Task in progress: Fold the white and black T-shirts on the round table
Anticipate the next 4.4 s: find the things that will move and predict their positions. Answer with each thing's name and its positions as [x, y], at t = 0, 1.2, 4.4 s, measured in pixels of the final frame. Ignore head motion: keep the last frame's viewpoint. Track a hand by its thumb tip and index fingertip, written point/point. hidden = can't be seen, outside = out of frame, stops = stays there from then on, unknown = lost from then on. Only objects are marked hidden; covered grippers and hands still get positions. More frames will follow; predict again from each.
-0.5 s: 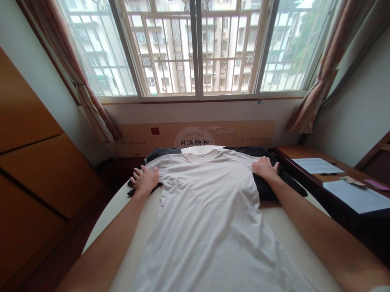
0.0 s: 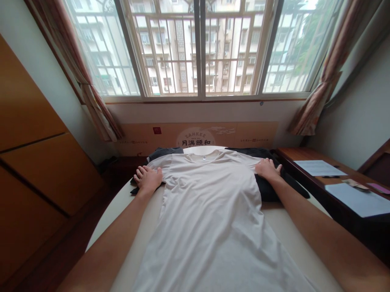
left hand: [158, 168]/[142, 167] [158, 168]/[143, 167] [186, 163]/[184, 159]
right hand: [260, 164]/[260, 159] [271, 163]/[269, 159] outside/[171, 287]

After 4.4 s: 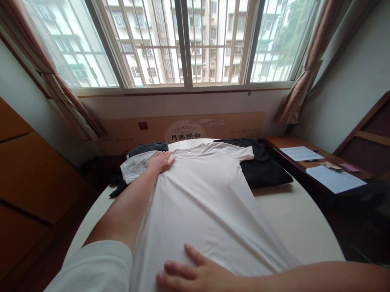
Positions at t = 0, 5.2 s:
white T-shirt: [198, 203] [214, 201]
right hand: outside/[159, 286] [194, 240]/[183, 224]

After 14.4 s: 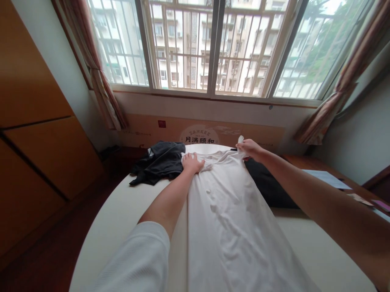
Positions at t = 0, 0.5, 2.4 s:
white T-shirt: [227, 211] [219, 213] [217, 210]
left hand: [204, 160]/[194, 153] [201, 157]/[193, 152] [214, 156]/[213, 149]
right hand: [236, 147]/[238, 149] [202, 156]/[203, 156] outside/[239, 287]

